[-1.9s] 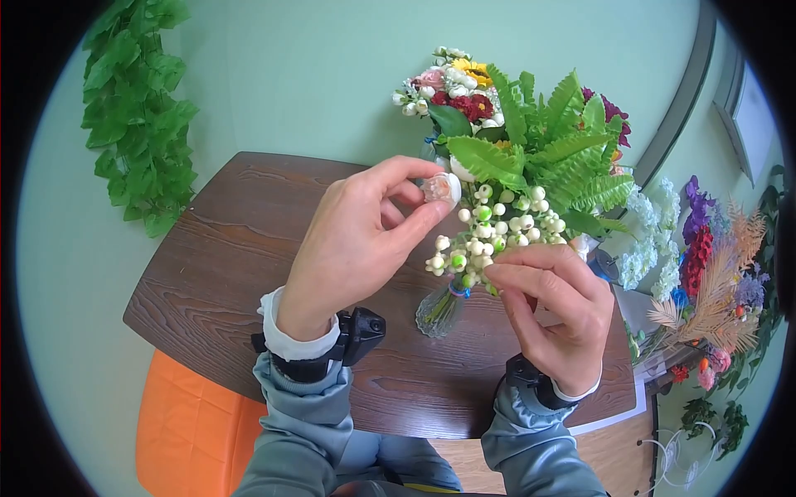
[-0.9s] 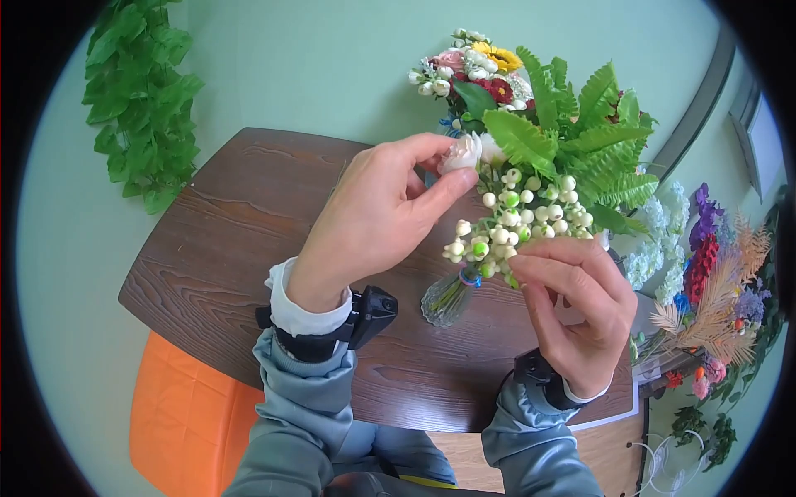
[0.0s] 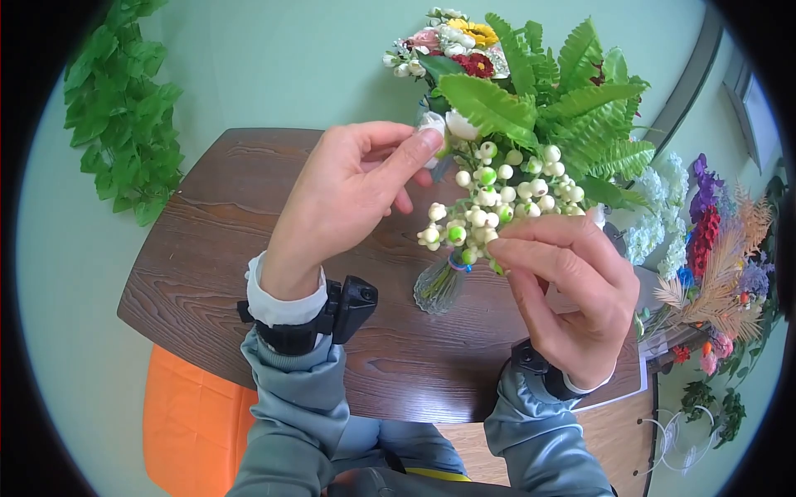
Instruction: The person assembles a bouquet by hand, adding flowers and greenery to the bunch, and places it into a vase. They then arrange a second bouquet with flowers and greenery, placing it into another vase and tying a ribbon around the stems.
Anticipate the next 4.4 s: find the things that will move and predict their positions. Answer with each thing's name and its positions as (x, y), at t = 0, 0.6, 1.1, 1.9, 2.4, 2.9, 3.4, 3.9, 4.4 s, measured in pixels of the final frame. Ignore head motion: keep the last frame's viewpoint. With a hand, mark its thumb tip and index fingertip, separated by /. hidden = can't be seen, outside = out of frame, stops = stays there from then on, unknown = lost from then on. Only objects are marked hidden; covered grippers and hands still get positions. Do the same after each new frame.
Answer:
bouquet of ferns, white berries and pale pink roses: (522, 147) (525, 143) (531, 144) (531, 144) (533, 144) (532, 143) (535, 145) (537, 151) (543, 146)
left hand: (437, 136)/(439, 148) (435, 137)/(433, 138) (464, 210)/(461, 180) (476, 190)/(478, 163) (437, 233)/(436, 216) (456, 197)/(457, 183) (473, 185)/(474, 170) (449, 204)/(454, 184) (476, 194)/(485, 166)
right hand: (520, 262)/(510, 246) (517, 261)/(510, 243) (512, 262)/(509, 248) (513, 269)/(503, 253) (526, 266)/(521, 248) (514, 271)/(511, 255) (516, 280)/(507, 263) (552, 276)/(546, 256) (581, 255)/(591, 230)

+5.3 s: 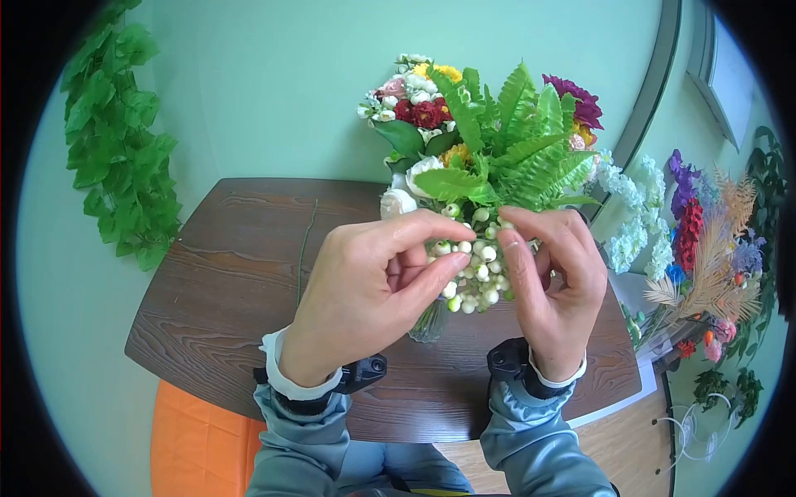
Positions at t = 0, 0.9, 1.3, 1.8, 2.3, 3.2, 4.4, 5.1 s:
left hand: (453, 263)/(465, 235) (441, 268)/(453, 250) (436, 272)/(445, 253) (431, 299)/(436, 275) (411, 290)/(421, 267) (424, 292)/(428, 269) (426, 309)/(432, 285) (434, 315)/(438, 293)
right hand: (506, 242)/(513, 213) (486, 299)/(485, 265) (494, 283)/(494, 256) (487, 296)/(490, 251) (496, 295)/(487, 249) (492, 292)/(481, 243) (509, 271)/(515, 227) (503, 255)/(504, 214)

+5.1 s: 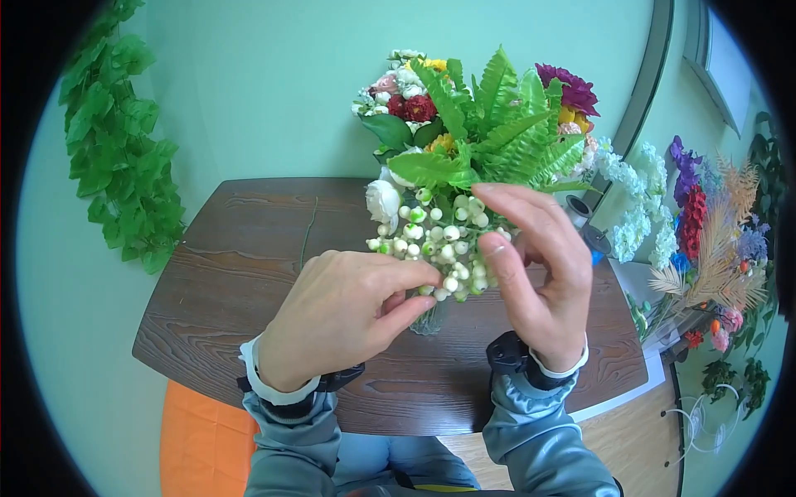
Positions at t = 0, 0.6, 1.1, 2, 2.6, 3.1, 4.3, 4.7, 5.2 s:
small ribbed glass vase with blue ribbon: (428, 318) (428, 318) (428, 318) (428, 318) (428, 318) (428, 318) (419, 296) stops
left hand: (424, 304)/(428, 282) (407, 273)/(419, 240) (414, 271)/(426, 224) (417, 271)/(422, 230) (418, 250)/(415, 227) (342, 161)/(343, 150) (374, 175)/(386, 175) (366, 174)/(356, 157) (371, 187)/(376, 169)
right hand: (489, 241)/(487, 199) (497, 226)/(489, 203) (501, 267)/(514, 213) (498, 261)/(493, 214) (496, 258)/(493, 217) (503, 277)/(503, 262) (441, 271)/(429, 228) (465, 265)/(455, 254) (508, 215)/(508, 193)

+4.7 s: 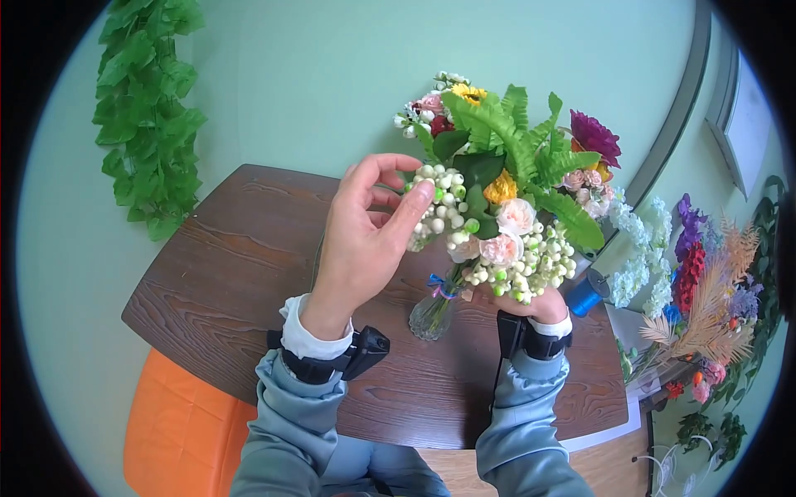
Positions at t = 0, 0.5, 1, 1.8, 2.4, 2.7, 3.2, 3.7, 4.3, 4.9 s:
bouquet of ferns, white berries and pale pink roses: (502, 199) (499, 200) (502, 196) (491, 192) (484, 188) (475, 184) (396, 122) (378, 118) (357, 105) (347, 103)
small ribbed glass vase with blue ribbon: (434, 312) (434, 312) (434, 312) (434, 312) (433, 316) (422, 313) (364, 254) (359, 233) (342, 211) (335, 198)
left hand: (426, 189)/(415, 170) (428, 201)/(432, 185) (440, 216)/(449, 198) (371, 209)/(364, 192) (445, 305)/(430, 285) (435, 296)/(420, 286) (369, 232)/(358, 225) (352, 226)/(341, 220) (303, 246)/(298, 235) (344, 205)/(325, 186)
right hand: (480, 289)/(472, 277) (528, 248)/(530, 228) (531, 272)/(549, 244) (630, 232)/(643, 214) (453, 300)/(454, 275) (432, 285)/(441, 281) (365, 221)/(381, 228) (355, 197)/(367, 198) (339, 181)/(351, 178) (330, 169)/(349, 161)

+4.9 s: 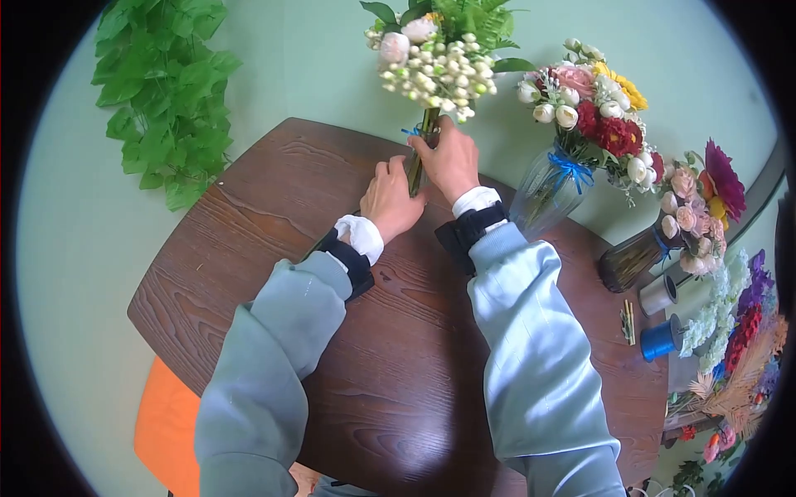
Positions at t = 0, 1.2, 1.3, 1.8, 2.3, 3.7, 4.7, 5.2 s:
bouquet of ferns, white berries and pale pink roses: (440, 52) (420, 48) (420, 48) (434, 49) (442, 46) (442, 46) (449, 45) (453, 45)
small ribbed glass vase with blue ribbon: (413, 179) (402, 172) (401, 173) (411, 184) (408, 177) (419, 178) (420, 168) (420, 164)
left hand: (426, 191)/(401, 162) (415, 94)/(403, 92) (409, 95)/(394, 90) (427, 119)/(410, 102) (418, 123)/(391, 105) (424, 137)/(408, 121) (410, 178)/(405, 150) (413, 187)/(406, 159)
right hand: (412, 140)/(438, 132) (404, 138)/(415, 132) (398, 138)/(410, 133) (403, 134)/(424, 129) (413, 132)/(434, 117) (415, 137)/(426, 115) (419, 132)/(436, 121) (420, 135)/(444, 110)

